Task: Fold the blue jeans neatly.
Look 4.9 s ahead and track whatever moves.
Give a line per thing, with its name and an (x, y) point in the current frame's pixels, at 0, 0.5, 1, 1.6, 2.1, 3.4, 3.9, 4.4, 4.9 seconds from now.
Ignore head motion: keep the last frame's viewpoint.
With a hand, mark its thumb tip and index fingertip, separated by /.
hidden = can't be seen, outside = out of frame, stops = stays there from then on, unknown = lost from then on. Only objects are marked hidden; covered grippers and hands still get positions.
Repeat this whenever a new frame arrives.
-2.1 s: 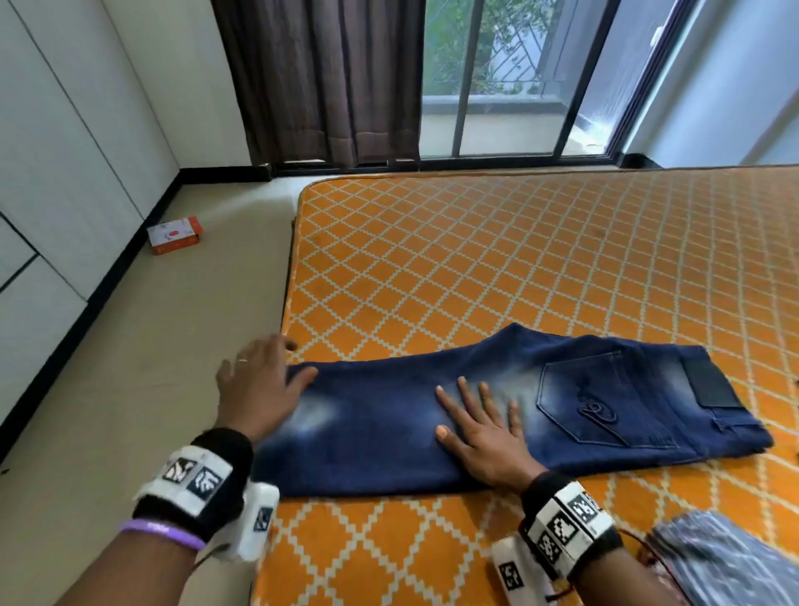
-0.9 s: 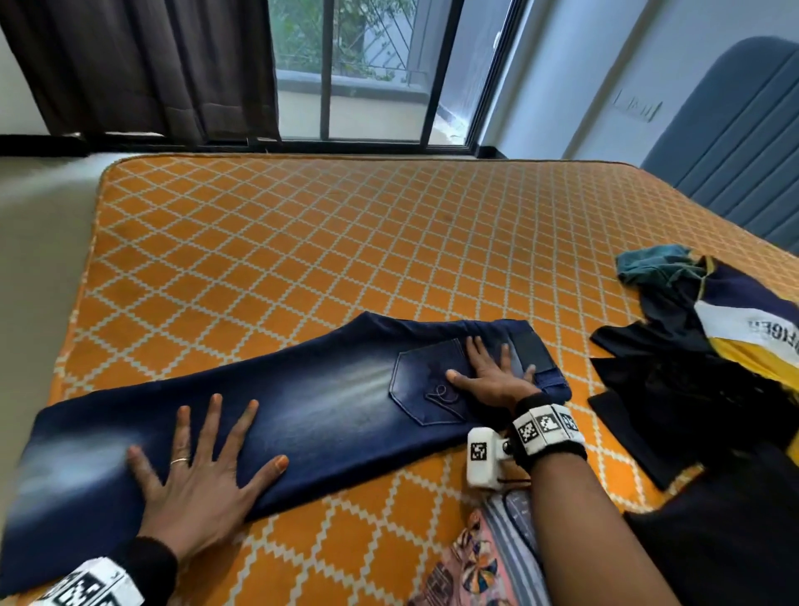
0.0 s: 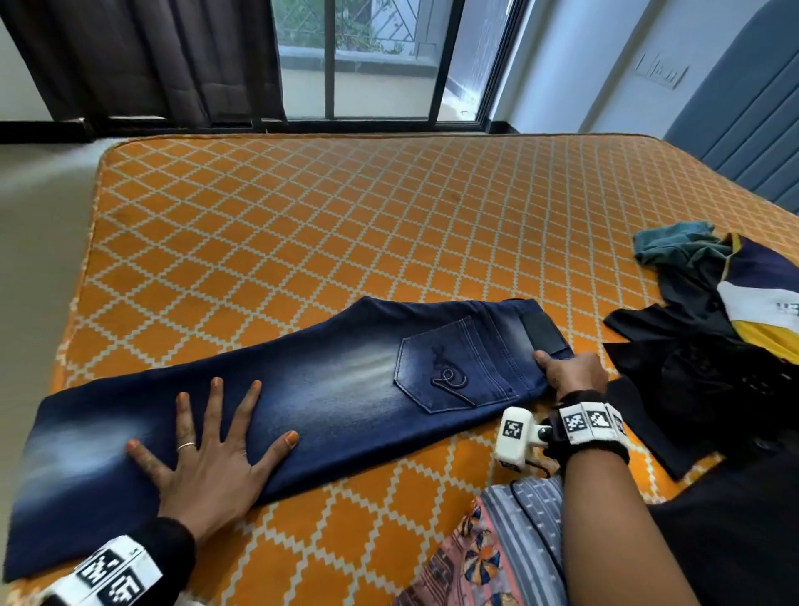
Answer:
blue jeans: (325, 402) (337, 397) (337, 397) (313, 405) (272, 425) (376, 386) (365, 383) (373, 387) (384, 390)
left hand: (295, 435)/(258, 381) (276, 435)/(239, 385) (31, 475)/outside outside outside (249, 512)/(222, 415) (247, 515)/(200, 409) (288, 514)/(248, 413) (248, 446)/(251, 393)
right hand: (535, 352)/(571, 366) (391, 354)/(421, 326) (312, 391)/(362, 356) outside/(86, 529) outside/(86, 527) (472, 348)/(407, 337) (455, 331)/(452, 315) (524, 336)/(513, 343) (480, 323)/(506, 308)

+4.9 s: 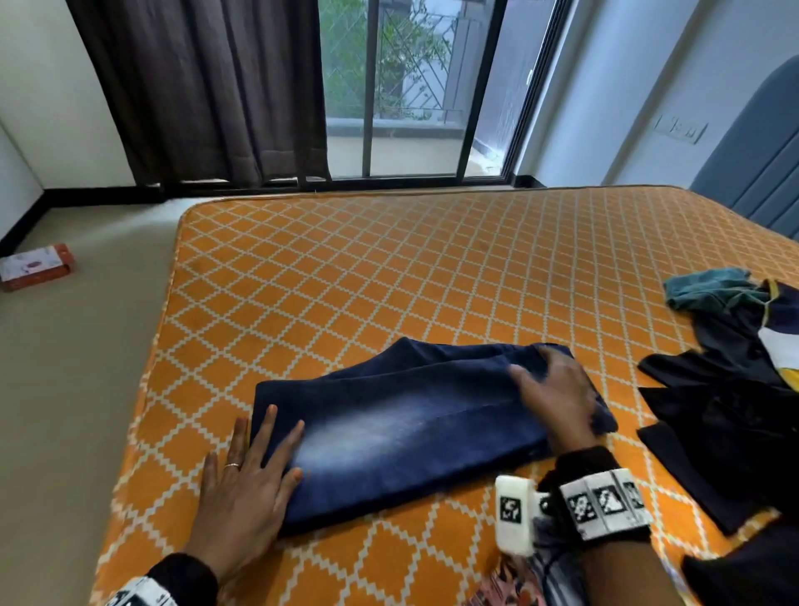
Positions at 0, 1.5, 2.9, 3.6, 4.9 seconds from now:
blue jeans: (418, 427) (350, 423) (293, 475) (358, 422) (351, 442)
left hand: (302, 468)/(303, 421) (185, 395)/(202, 390) (206, 404)/(221, 348) (358, 536)/(312, 446) (338, 556)/(322, 480)
right hand: (512, 362)/(537, 349) (436, 384)/(476, 369) (342, 419)/(302, 451) (428, 392)/(421, 379) (364, 436)/(371, 382)

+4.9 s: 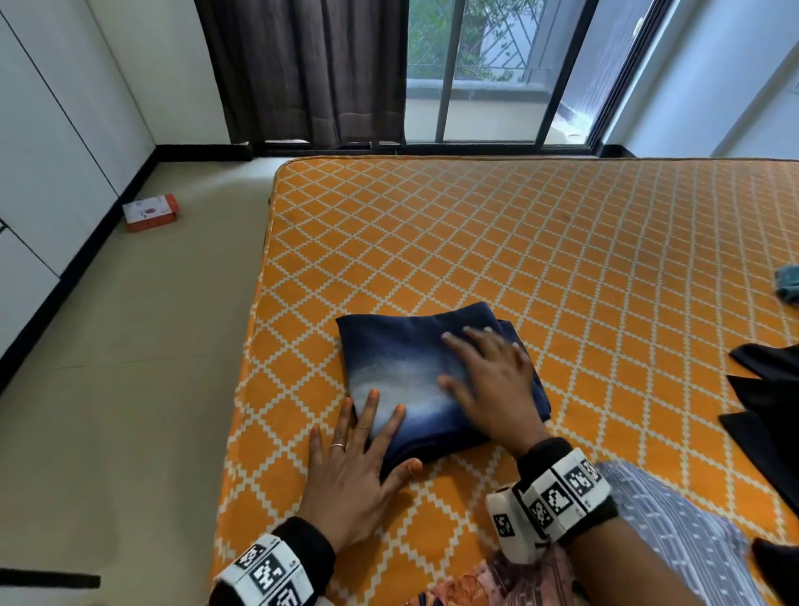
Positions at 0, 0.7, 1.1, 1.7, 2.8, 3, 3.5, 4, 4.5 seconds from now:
blue jeans: (431, 381) (425, 384) (425, 384) (443, 381) outside outside outside outside outside
left hand: (419, 469)/(404, 409) (399, 427)/(397, 403) (409, 409)/(384, 359) (419, 408)/(416, 407) outside outside outside outside outside
right hand: (442, 378)/(451, 332) (472, 352)/(505, 315) (457, 359)/(478, 321) (471, 421)/(459, 431) outside outside outside outside outside

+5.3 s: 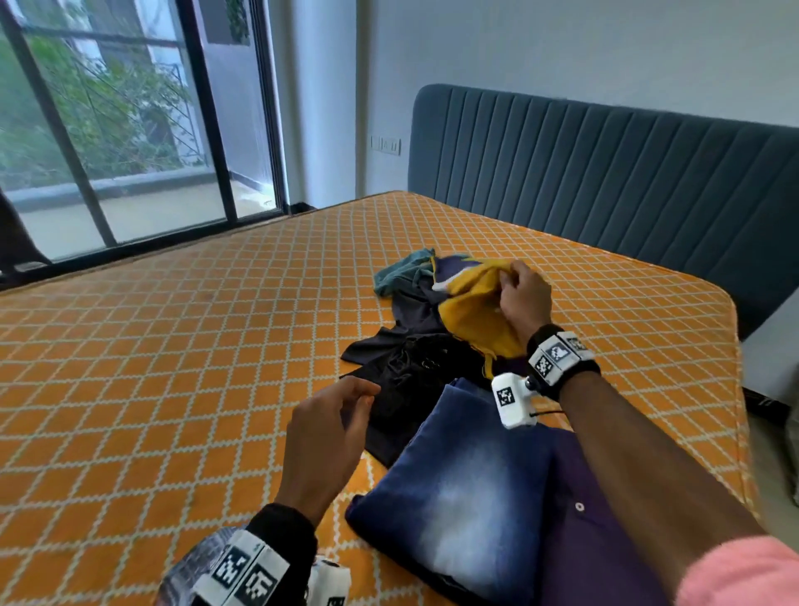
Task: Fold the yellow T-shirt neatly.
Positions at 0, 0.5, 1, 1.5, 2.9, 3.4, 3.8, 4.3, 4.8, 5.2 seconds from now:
yellow, white and navy shirt: (481, 306) (292, 259) hidden hidden outside outside outside outside outside hidden
left hand: (366, 398)/(378, 392) (223, 355)/(169, 287) unknown
right hand: (503, 273)/(500, 280) outside unknown

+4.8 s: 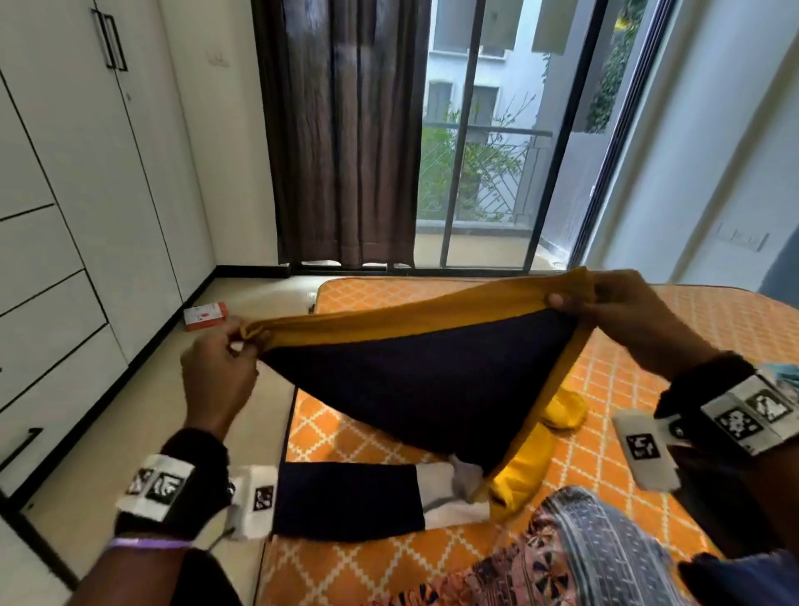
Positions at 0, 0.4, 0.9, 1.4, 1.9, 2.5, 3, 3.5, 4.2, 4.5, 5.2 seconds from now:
yellow, white and navy shirt: (437, 394) (437, 235) (436, 265) (437, 56) (447, 278) (432, 432) (419, 421) (405, 424) (412, 423) (409, 425) (394, 403)
left hand: (262, 334)/(262, 325) outside (276, 48)/(286, 70) outside (343, 232)/(339, 239) (357, 466)/(349, 477) (342, 469)/(346, 456) (330, 476)/(342, 460) (327, 473)/(305, 473) (366, 464)/(357, 462) (396, 464)/(397, 469)
right hand: (552, 302)/(548, 297) outside (633, 101)/(616, 130) outside (628, 251)/(612, 261) (584, 425)/(574, 427) (462, 500)/(466, 500) (467, 537)/(450, 498) (516, 480)/(535, 456) (458, 463)/(469, 436) (417, 470)/(414, 445)

